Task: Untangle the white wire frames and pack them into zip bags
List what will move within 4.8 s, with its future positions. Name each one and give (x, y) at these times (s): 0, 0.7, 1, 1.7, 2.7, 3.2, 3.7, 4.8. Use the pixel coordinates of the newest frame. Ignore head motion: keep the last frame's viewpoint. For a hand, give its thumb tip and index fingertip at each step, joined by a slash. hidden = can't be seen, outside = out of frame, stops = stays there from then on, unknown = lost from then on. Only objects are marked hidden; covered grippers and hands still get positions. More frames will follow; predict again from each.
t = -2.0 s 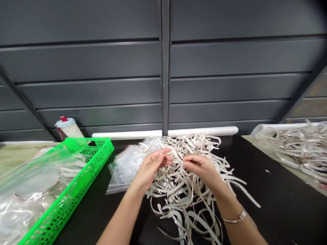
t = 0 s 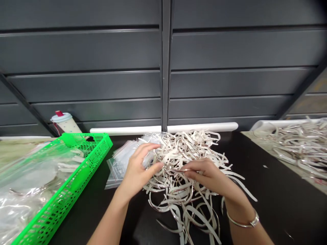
bunch of white wire frames: hidden hidden hidden (188, 155) (134, 135) (117, 135) (104, 138) (106, 134)
left hand: (162, 162)/(163, 151) (169, 183)/(168, 192) (173, 192)/(173, 202) (185, 173)/(185, 168) (137, 143)/(130, 132) (120, 144)/(116, 130) (108, 145)/(103, 137) (106, 139)/(125, 146)
right hand: (183, 172)/(181, 178) (183, 159)/(180, 158) (178, 163)/(179, 164) (189, 149)/(189, 154) (186, 188)/(179, 187) (179, 172)/(175, 172) (169, 167)/(166, 157) (183, 141)/(183, 138)

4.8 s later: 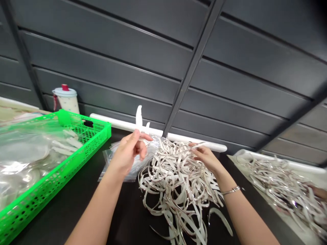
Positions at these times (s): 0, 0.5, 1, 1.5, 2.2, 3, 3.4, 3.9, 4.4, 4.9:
bunch of white wire frames: (139, 125) (152, 142) (161, 148) (161, 148) (159, 146) (158, 146) (157, 146) (149, 139) (153, 139) (153, 143)
left hand: (141, 129)/(152, 140) (152, 134)/(161, 145) (163, 143)/(169, 156) (163, 143)/(169, 157) (160, 140)/(166, 154) (160, 141)/(165, 154) (159, 140)/(165, 155) (150, 136)/(160, 154) (156, 138)/(166, 155) (154, 142)/(163, 157)
right hand: (191, 150)/(190, 147) (209, 169)/(210, 163) unknown

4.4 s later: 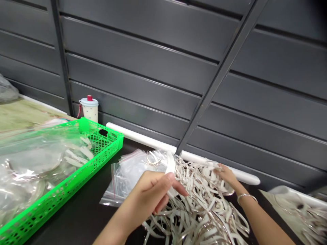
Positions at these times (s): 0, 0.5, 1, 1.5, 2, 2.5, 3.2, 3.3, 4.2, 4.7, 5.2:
bunch of white wire frames: (171, 173) (171, 180) (173, 184) (178, 190) (190, 186) (214, 201) (200, 191) (196, 188) (201, 190) (202, 189) (196, 185)
left hand: (176, 174)/(187, 201) (173, 181)/(183, 202) (178, 184)/(186, 205) (184, 187)/(188, 213) (197, 195)/(196, 220) (216, 213)/(221, 217) (199, 194)/(205, 207) (192, 190)/(195, 203) (197, 196)/(210, 198) (200, 196)/(211, 200) (200, 191)/(204, 193)
right hand: (215, 169)/(215, 169) (207, 214)/(198, 208) outside/(206, 229) (224, 209)/(215, 201) (226, 202)/(220, 192) outside (269, 239)/outside (274, 236)/outside (214, 197)/(210, 196) (218, 212)/(211, 207) (241, 230)/(237, 225)

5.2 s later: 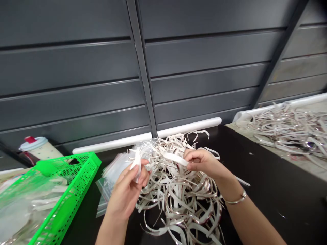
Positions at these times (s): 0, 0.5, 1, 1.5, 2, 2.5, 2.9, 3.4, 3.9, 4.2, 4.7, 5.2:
bunch of white wire frames: (137, 162) (143, 167) (126, 162) (138, 163) (136, 163) (155, 171) (158, 169) (172, 171) (166, 174) (164, 171) (170, 163) (168, 170)
left hand: (140, 165)/(148, 163) (154, 173)/(153, 167) (136, 165)/(135, 157) (148, 167)/(149, 170) (145, 166)/(146, 168) (160, 175)/(162, 178) (164, 177)/(167, 178) (172, 183)/(178, 180) (155, 169)/(163, 165) (160, 172)/(168, 167) (158, 172)/(166, 168) (164, 173)/(169, 168)
right hand: (184, 169)/(185, 167) (171, 178)/(166, 177) (174, 174)/(170, 182) (180, 167)/(174, 169) (187, 166)/(180, 168) (164, 186)/(166, 194) (164, 187)/(163, 182) (175, 176)/(163, 181) (163, 189)/(160, 191) (160, 190)/(157, 191) (174, 164)/(170, 175) (169, 180)/(164, 189)

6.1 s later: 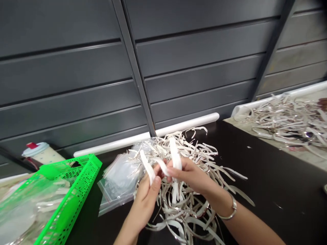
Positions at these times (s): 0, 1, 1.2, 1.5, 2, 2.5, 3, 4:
bunch of white wire frames: (163, 164) (157, 165) (158, 173) (159, 183) (158, 180) (141, 161) (136, 162) (105, 164)
left hand: (159, 175)/(162, 163) (153, 175)/(164, 167) (167, 187)/(171, 169) (179, 201)/(176, 178) (171, 200)/(176, 188) (147, 165)/(153, 169) (138, 163)/(133, 185) (105, 169)/(104, 195)
right hand: (166, 171)/(169, 181) (166, 170)/(158, 166) (163, 176)/(157, 166) (168, 181)/(155, 171) (168, 165)/(160, 170) (186, 140)/(182, 141) (186, 138)/(186, 140) (187, 153)/(188, 157)

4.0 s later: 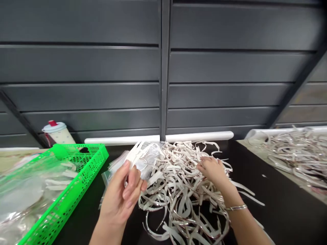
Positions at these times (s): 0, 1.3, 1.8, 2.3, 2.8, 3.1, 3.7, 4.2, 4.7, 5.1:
bunch of white wire frames: (134, 157) (247, 161) (258, 163) (275, 169) (258, 173) (240, 168) (228, 169) (204, 171) (206, 170) (207, 170)
clear zip bag: (118, 170) (118, 170) (118, 170) (118, 170) (118, 170) (140, 178) (137, 179) (153, 179) (175, 187) (170, 184)
right hand: (199, 166)/(199, 170) (240, 178)/(244, 187) (252, 186)/(253, 194) (258, 182)/(247, 188) (241, 178)/(231, 183) (227, 164)/(224, 171) (218, 166)/(216, 174) (193, 166)/(185, 161) unknown

